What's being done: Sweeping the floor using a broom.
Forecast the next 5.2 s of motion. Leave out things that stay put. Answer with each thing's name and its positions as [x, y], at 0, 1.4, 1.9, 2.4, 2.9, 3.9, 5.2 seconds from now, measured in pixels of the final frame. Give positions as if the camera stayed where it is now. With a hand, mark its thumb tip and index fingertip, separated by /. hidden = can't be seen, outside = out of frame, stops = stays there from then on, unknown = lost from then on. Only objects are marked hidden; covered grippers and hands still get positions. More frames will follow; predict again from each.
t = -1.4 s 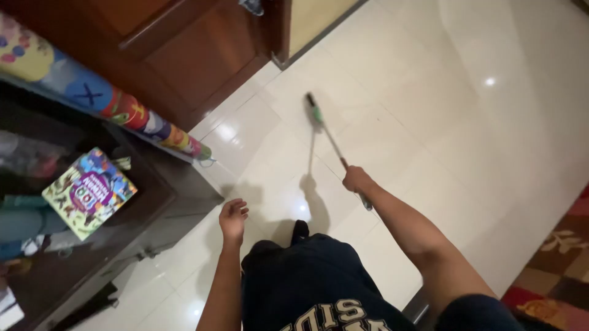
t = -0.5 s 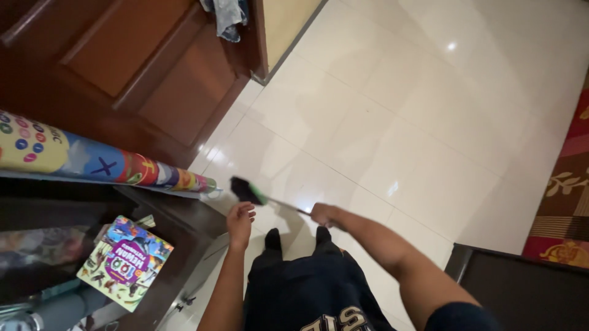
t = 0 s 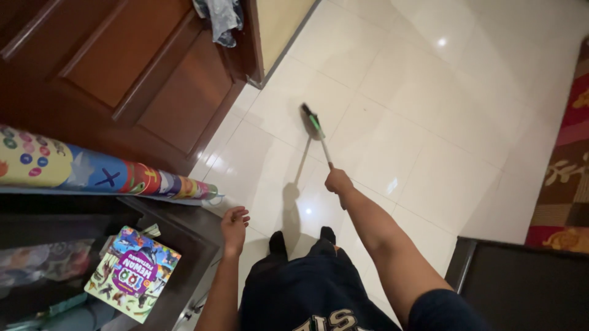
green broom with black bristles: [323, 145] outside [357, 298] outside outside [416, 299] outside
left hand: [240, 214]/[244, 208] [342, 253]/[348, 254] [350, 280]/[355, 281] [363, 301]/[369, 304] [362, 302]/[367, 304] [384, 251]/[390, 254] [398, 241]/[402, 245]
right hand: [333, 180]/[333, 175] outside [346, 326]/[343, 328] outside outside [392, 327]/[394, 321] outside

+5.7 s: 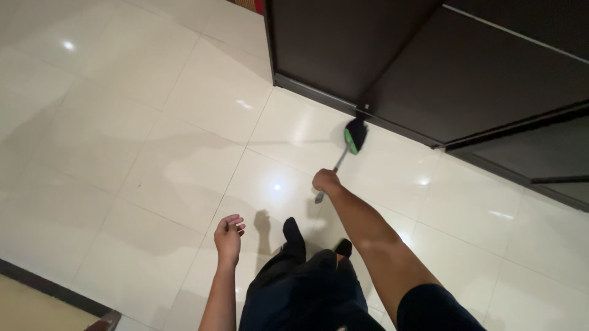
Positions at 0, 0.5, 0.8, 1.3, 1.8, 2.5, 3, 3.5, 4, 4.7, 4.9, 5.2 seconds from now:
green broom with black bristles: [342, 157] [310, 144] [282, 154] [291, 200] [434, 223] [381, 256] [327, 247] [419, 241] [431, 261] [311, 259] [325, 258] [387, 275]
left hand: [232, 225]/[238, 216] [226, 227]/[231, 219] [227, 230]/[232, 222] [259, 222]/[264, 214] [303, 241]/[307, 233] [309, 267]/[313, 259] [300, 278]/[302, 270] [317, 258]/[322, 253] [318, 258]/[323, 253] [301, 260]/[306, 258] [291, 259]/[296, 256] [289, 260]/[295, 257]
right hand: [323, 187]/[324, 189] [307, 176]/[308, 171] [311, 187]/[302, 170] [327, 235]/[322, 234] [454, 265]/[452, 266] [398, 277]/[403, 285] [359, 265]/[359, 267] [446, 285]/[443, 284] [427, 298]/[429, 301] [335, 290]/[330, 286] [346, 298]/[344, 296] [389, 325]/[386, 324]

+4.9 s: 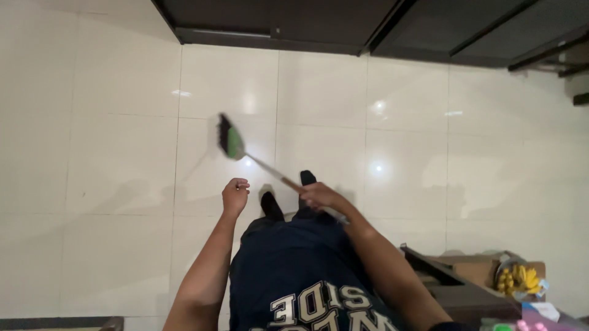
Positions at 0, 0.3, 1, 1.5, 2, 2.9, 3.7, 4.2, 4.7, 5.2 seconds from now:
green broom with black bristles: [271, 170] [331, 163] [297, 195] [263, 193] [383, 185] [339, 216] [338, 179] [400, 219] [342, 242] [270, 213]
left hand: [241, 185]/[246, 181] [241, 187]/[246, 184] [240, 189]/[245, 186] [245, 185]/[249, 181] [273, 191]/[277, 186] [292, 214]/[295, 207] [273, 196]/[278, 188] [264, 172]/[270, 168] [252, 183]/[258, 181] [247, 189]/[253, 184]
right hand: [301, 197]/[300, 197] [345, 203]/[343, 204] [297, 225]/[303, 205] [298, 218]/[294, 220] [399, 223]/[395, 224] [357, 228]/[362, 232] [370, 217]/[365, 215] [394, 253]/[397, 255] [340, 272]/[344, 275] [286, 242]/[279, 228]

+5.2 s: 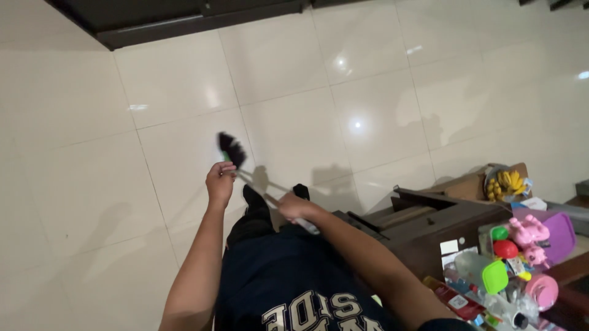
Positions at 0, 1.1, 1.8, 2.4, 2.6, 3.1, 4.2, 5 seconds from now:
green broom with black bristles: [258, 187] [322, 118] [239, 173] [210, 155] [246, 119] [318, 89] [89, 235] [200, 116]
left hand: [226, 170]/[232, 163] [209, 183]/[213, 175] [183, 209]/[181, 200] [194, 231]/[191, 222] [197, 223]/[194, 215] [195, 211]/[193, 203] [112, 287]/[108, 280] [103, 279]/[99, 272]
right hand: [282, 209]/[271, 199] [334, 153]/[335, 154] [270, 178]/[276, 183] [253, 156]/[256, 158] [287, 126]/[289, 128] [333, 107]/[336, 110] [130, 215]/[131, 214] [218, 126]/[223, 128]

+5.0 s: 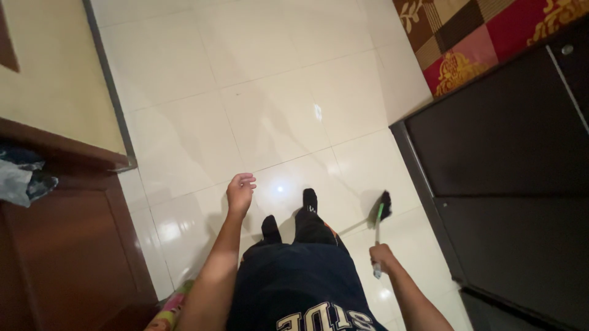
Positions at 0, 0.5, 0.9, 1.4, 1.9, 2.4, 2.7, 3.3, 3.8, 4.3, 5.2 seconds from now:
green broom with black bristles: [377, 233] [328, 173] [290, 120] [259, 181] [303, 241] [290, 167] [296, 150] [367, 277] [334, 192] [308, 111] [368, 210]
left hand: [246, 181]/[251, 175] [238, 181]/[241, 174] [236, 187]/[239, 182] [244, 227]/[242, 220] [264, 281]/[259, 274] [318, 303]/[313, 298] [338, 297]/[332, 293] [348, 300]/[342, 296] [355, 281]/[348, 276] [350, 244]/[342, 240] [380, 240]/[373, 239]
right hand: [371, 249]/[370, 254] [337, 189]/[342, 192] [308, 135]/[311, 135] [307, 175]/[304, 176] [318, 221]/[322, 217] [318, 148]/[322, 147] [330, 150]/[330, 146] [377, 246]/[378, 243] [348, 162]/[351, 159] [337, 106]/[319, 104] [372, 184]/[374, 180]

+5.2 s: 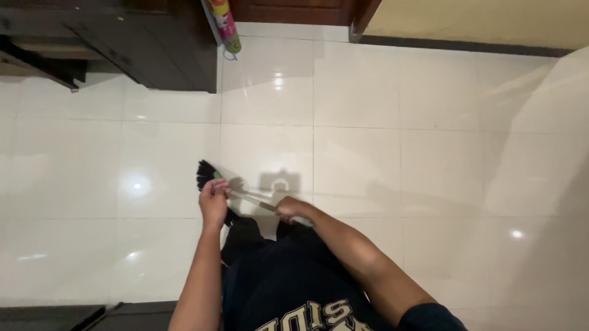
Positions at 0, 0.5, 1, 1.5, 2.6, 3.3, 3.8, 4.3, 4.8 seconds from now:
green broom with black bristles: [250, 199] [344, 184] [324, 191] [205, 250] [363, 204] [242, 217] [336, 185] [393, 171] [305, 166]
left hand: [220, 185]/[224, 180] [228, 185]/[235, 178] [209, 199]/[217, 193] [202, 218]/[209, 213] [226, 202]/[233, 195] [241, 184]/[249, 179] [245, 182]/[253, 176] [278, 169]/[285, 165] [296, 152]/[303, 148]
right hand: [274, 212]/[278, 217] [365, 210]/[366, 215] [332, 226]/[334, 226] [224, 265]/[224, 265] [351, 236]/[354, 235] [262, 233]/[268, 238] [361, 210]/[364, 217] [390, 205]/[392, 207] [323, 194]/[325, 198]

